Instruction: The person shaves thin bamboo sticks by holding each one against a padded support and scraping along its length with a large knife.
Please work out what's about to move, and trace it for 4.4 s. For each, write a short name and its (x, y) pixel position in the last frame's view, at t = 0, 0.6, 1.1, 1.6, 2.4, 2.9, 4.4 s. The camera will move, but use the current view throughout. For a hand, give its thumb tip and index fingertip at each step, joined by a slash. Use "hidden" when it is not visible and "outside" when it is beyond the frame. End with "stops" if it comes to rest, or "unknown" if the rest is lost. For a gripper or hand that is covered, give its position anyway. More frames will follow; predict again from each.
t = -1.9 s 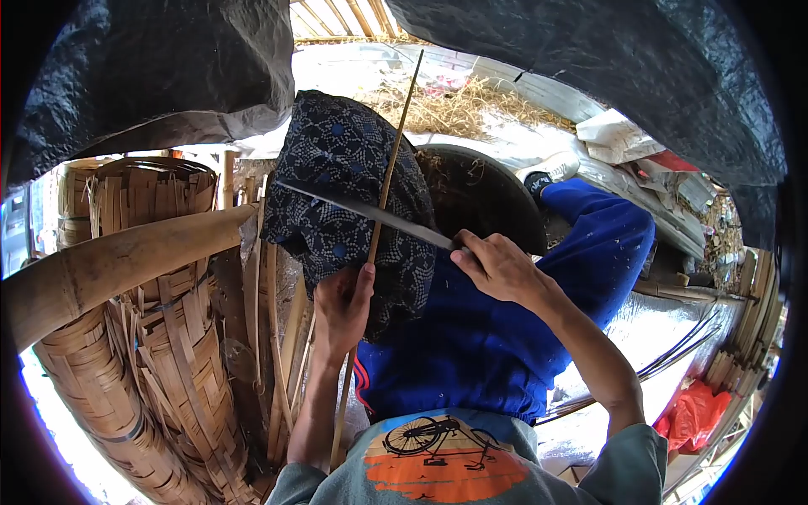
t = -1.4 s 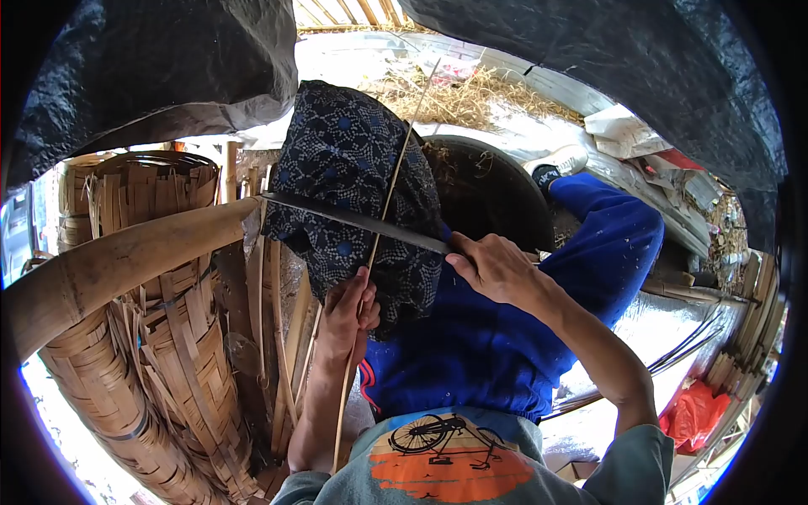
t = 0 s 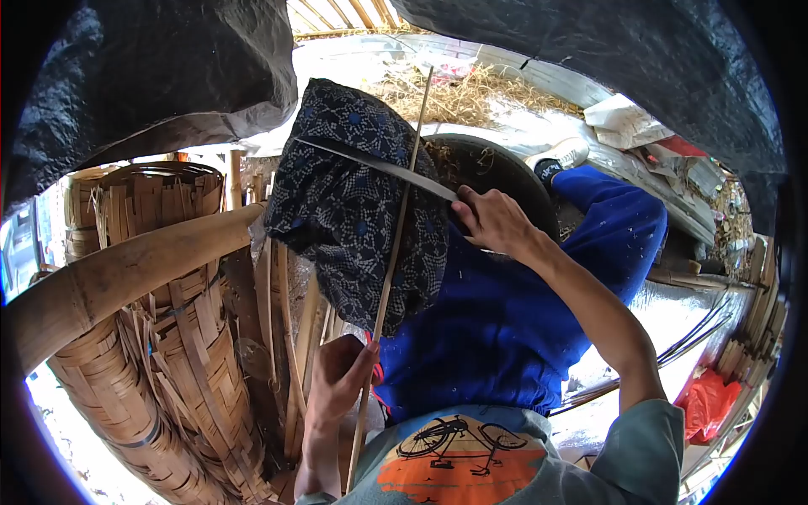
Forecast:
thin bamboo stick: (385, 297) (379, 312) (379, 315) (366, 268) (392, 278) (380, 283) (388, 258)
large knife: (401, 173) (407, 176) (418, 165) (476, 105) (433, 179) (432, 133) (454, 136)
left hand: (373, 343)/(374, 364) (367, 375)/(370, 404) (369, 347)/(372, 381) (370, 295)/(362, 319) (392, 317)/(382, 338) (377, 318)/(367, 333) (382, 289)/(378, 305)
right hand: (452, 206)/(463, 199) (455, 207)/(461, 198) (468, 193)/(472, 186) (511, 160)/(505, 183) (468, 192)/(477, 197) (471, 170)/(479, 190) (486, 171)/(478, 142)

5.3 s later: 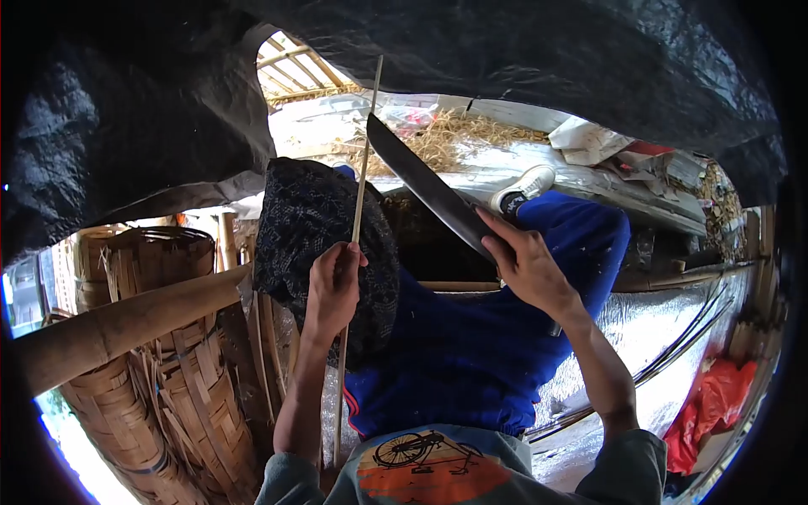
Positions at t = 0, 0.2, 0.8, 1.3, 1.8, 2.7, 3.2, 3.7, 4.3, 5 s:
thin bamboo stick: (355, 242) (389, 253) (521, 291) (503, 303) (527, 275) (524, 304) (538, 293) (531, 286) (398, 259) (262, 212)
large knife: (442, 198) (459, 206) (597, 266) (578, 242) (555, 259) (576, 228) (546, 242) (542, 259) (508, 238) (393, 217)
left hand: (352, 244)/(360, 263) (383, 260)/(394, 285) (544, 277)/(527, 293) (475, 328)/(465, 336) (527, 278)/(511, 297) (514, 322)/(493, 345) (538, 300)/(513, 310) (529, 294)/(513, 308) (388, 267)/(387, 299) (280, 241)/(262, 243)
right hand: (487, 238)/(481, 206) (499, 268)/(500, 231) (584, 354)/(588, 300) (573, 296)/(583, 270) (582, 315)/(587, 289) (592, 288)/(601, 280) (571, 303)/(582, 285) (572, 322)/(581, 308) (507, 326)/(507, 329) (368, 257)/(372, 257)

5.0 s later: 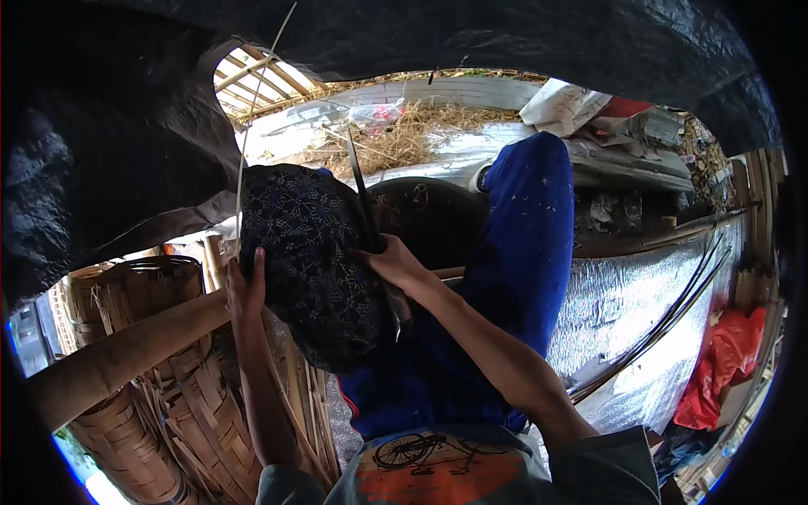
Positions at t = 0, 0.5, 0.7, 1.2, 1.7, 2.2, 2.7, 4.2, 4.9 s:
thin bamboo stick: (239, 227) (220, 225) (245, 231) (237, 242) (238, 265) (475, 192) (431, 198) (473, 233) (501, 220)
large knife: (366, 212) (365, 199) (397, 195) (391, 214) (411, 177) (654, 179) (624, 209) (681, 229) (542, 220)
dark patterned cloth pad: (313, 259) (304, 254) (328, 234) (314, 253) (330, 269) (540, 244) (530, 236) stops
left hand: (260, 253)/(243, 257) (260, 277)/(254, 248) (293, 273)/(274, 238) (259, 273)/(247, 282) (259, 299)/(249, 315) (479, 230)/(477, 240) (428, 219)/(419, 216) (547, 218)/(528, 213) (513, 227)/(495, 228)
right hand: (347, 255)/(352, 255) (352, 260)/(347, 241) (365, 247)/(369, 237) (362, 249)/(367, 253) (387, 241)/(395, 231) (618, 228)/(618, 215) (599, 243)/(597, 240) (647, 300)/(636, 300) (575, 283)/(591, 262)

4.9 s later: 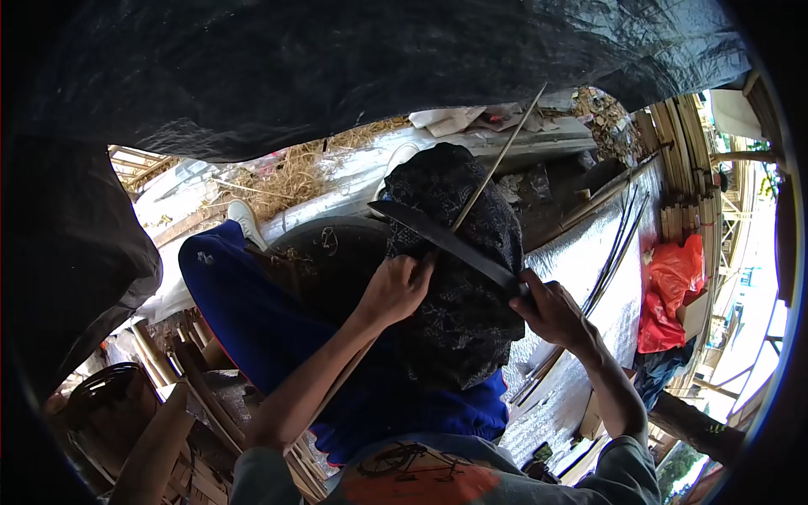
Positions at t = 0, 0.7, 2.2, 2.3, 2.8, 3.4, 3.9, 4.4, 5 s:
thin bamboo stick: (423, 265) (430, 265) (441, 276) (441, 276) (441, 285) (428, 351) (424, 338) (397, 352) (445, 321)
large knife: (463, 250) (456, 255) (476, 236) (461, 244) (463, 235) (449, 202) (445, 204) (472, 178) (455, 249)
left hand: (438, 272)/(419, 273) (429, 278)/(426, 291) (442, 276)/(429, 305) (443, 276)/(428, 304) (443, 283)/(427, 311) (427, 380)/(418, 402) (423, 351)/(414, 374) (399, 379)/(391, 401) (448, 328)/(437, 349)
right hand: (511, 302)/(521, 278) (503, 298)/(506, 288) (504, 273)/(524, 288) (497, 280)/(519, 275) (501, 292)/(511, 278) (495, 247)/(502, 230) (483, 249)/(506, 255) (497, 219)/(506, 237) (502, 282)/(528, 287)

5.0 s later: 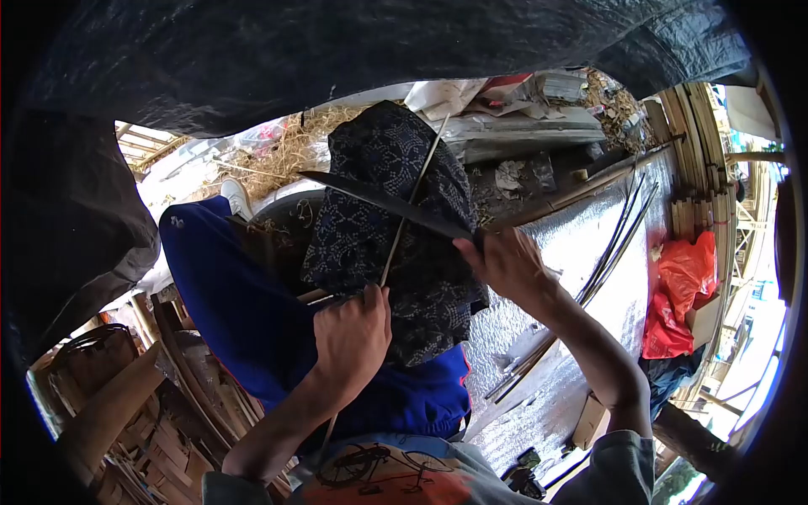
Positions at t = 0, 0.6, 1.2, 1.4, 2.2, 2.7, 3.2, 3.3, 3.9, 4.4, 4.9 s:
thin bamboo stick: (383, 283) (380, 272) (383, 301) (384, 305) (353, 326) (343, 320) (345, 311) (341, 315) (339, 315) (368, 338) (311, 281)
large knife: (404, 208) (401, 201) (394, 208) (394, 184) (374, 178) (369, 176) (349, 199) (346, 199) (352, 195) (381, 158) (433, 152)
left hand: (385, 292)/(372, 314) (384, 282)/(372, 306) (389, 282)/(388, 323) (382, 292)/(387, 332) (358, 352)/(359, 363) (333, 313)/(341, 350) (345, 306)/(348, 328) (348, 307)/(350, 332) (332, 307)/(339, 346) (357, 343)/(354, 382) (310, 288)/(312, 315)
right hand: (457, 248)/(491, 257) (444, 244)/(475, 246) (439, 244)/(470, 256) (429, 224)/(459, 234) (448, 225)/(415, 201) (437, 228)/(411, 202) (401, 231)/(435, 227) (390, 225)/(434, 232) (391, 224)/(437, 235) (403, 191)/(438, 213) (475, 223)/(467, 194)

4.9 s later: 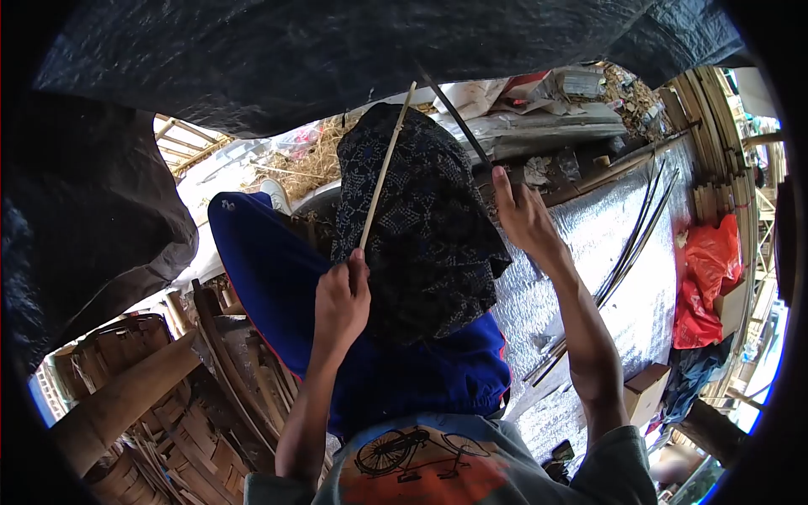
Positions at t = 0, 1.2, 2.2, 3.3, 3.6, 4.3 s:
thin bamboo stick: (361, 247) (398, 251) (391, 248) (401, 253) (405, 252) (403, 243)
large knife: (467, 133) (409, 157) (425, 168) (421, 163) (424, 156) (494, 174)
left hand: (361, 252)/(360, 282) (400, 257)/(397, 268) (389, 257)/(383, 266) (405, 261)/(397, 275) (408, 260)/(400, 276) (404, 247)/(406, 271)
right hand: (508, 195)/(499, 166) (444, 185)/(477, 199) (465, 200)/(466, 177) (459, 194)/(489, 204) (465, 193)/(498, 197) (524, 179)/(502, 231)

